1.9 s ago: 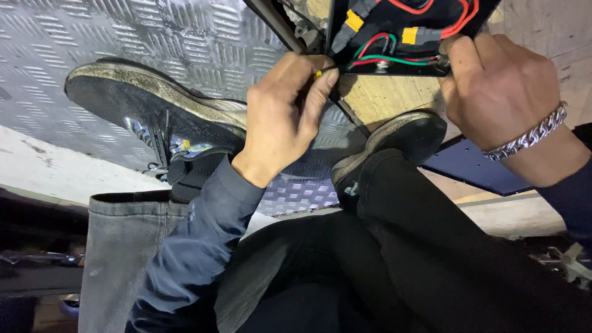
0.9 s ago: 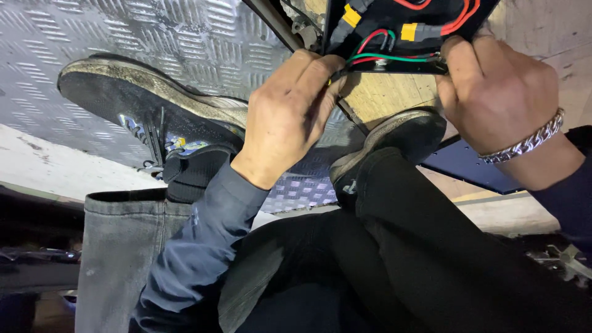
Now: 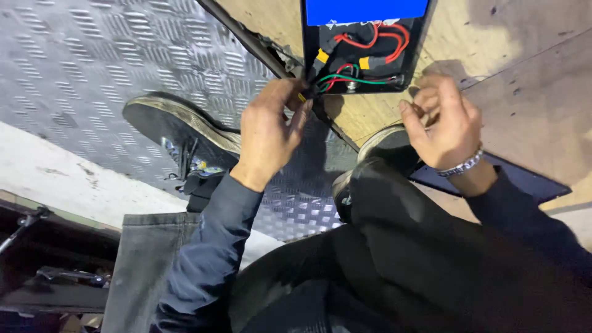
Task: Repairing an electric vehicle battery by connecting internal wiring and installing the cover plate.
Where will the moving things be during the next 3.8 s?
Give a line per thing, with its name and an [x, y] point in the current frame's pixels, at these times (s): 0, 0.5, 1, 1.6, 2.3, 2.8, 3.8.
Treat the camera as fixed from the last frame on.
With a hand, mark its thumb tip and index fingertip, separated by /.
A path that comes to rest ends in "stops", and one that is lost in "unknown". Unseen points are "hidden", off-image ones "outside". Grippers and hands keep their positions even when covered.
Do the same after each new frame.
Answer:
yellow connector with red and green wires: [304, 95] [309, 129] [301, 132] [352, 76] [363, 84] [364, 84] [360, 80]
yellow connector with thick red wires: [367, 63] [367, 63] [367, 63] [382, 58] [380, 65] [375, 65] [365, 62]
left hand: [307, 103]/[304, 87] [217, 146]/[220, 132] [293, 148]/[303, 123] [344, 84]/[361, 66] [359, 81]/[365, 82] [360, 85]/[358, 93] [358, 82]/[359, 86]
right hand: [404, 102]/[420, 85] [372, 150]/[371, 126] [375, 100]/[385, 74] [401, 53]/[393, 64] [400, 57]/[386, 69] [387, 63]/[387, 63] [375, 62]/[373, 64]

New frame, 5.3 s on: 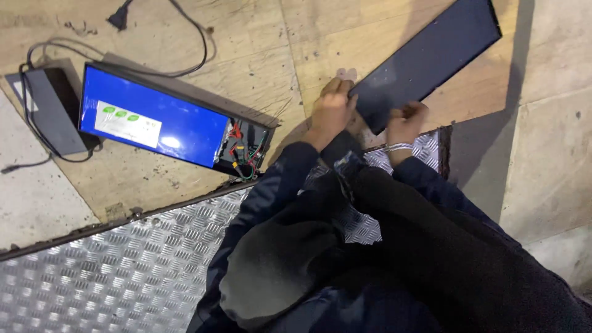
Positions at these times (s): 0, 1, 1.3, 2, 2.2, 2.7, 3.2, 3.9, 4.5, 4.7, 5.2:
dark rectangular cover plate: [426, 63] [354, 36] [356, 40] [319, 39] [305, 43] [309, 48] [295, 70] [171, 138] [175, 140] [177, 141] [188, 140]
left hand: [358, 96]/[352, 84] [297, 114]/[291, 109] [297, 115]/[295, 109] [322, 136]/[313, 120] [302, 129]/[295, 125] [295, 136]/[293, 124] [249, 172]/[239, 164] [214, 180]/[180, 180] [222, 174]/[187, 176] [224, 174]/[189, 177] [226, 178]/[191, 180]
right hand: [399, 108]/[405, 104] [353, 75]/[352, 82] [355, 80]/[359, 81] [315, 89]/[328, 62] [316, 91]/[320, 73] [349, 73]/[345, 83] [332, 72]/[333, 86] [222, 111]/[218, 109] [224, 123]/[215, 110] [229, 127]/[219, 111] [251, 130]/[247, 117]

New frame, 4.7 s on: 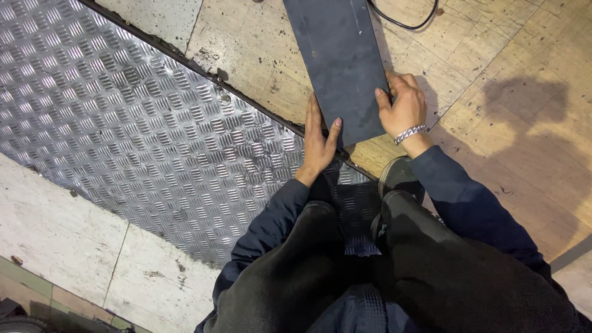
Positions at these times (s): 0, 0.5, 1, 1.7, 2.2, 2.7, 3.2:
black case with blue battery pack: hidden hidden hidden [354, 137] [345, 99] [343, 77] [342, 70]
dark rectangular cover plate: [336, 60] [341, 69] [343, 66] [347, 64] [344, 41] [341, 71] [337, 66]
left hand: [341, 121]/[315, 95] [340, 125]/[315, 99] [336, 100]/[316, 89] [318, 79]/[330, 76] [302, 45]/[307, 44] [339, 108]/[331, 111] [338, 110]/[326, 127]
right hand: [380, 92]/[386, 74] [383, 110]/[390, 99] [385, 96]/[390, 91] [388, 71]/[381, 82] [386, 22]/[383, 54] [386, 107]/[385, 122] [375, 118]/[390, 133]

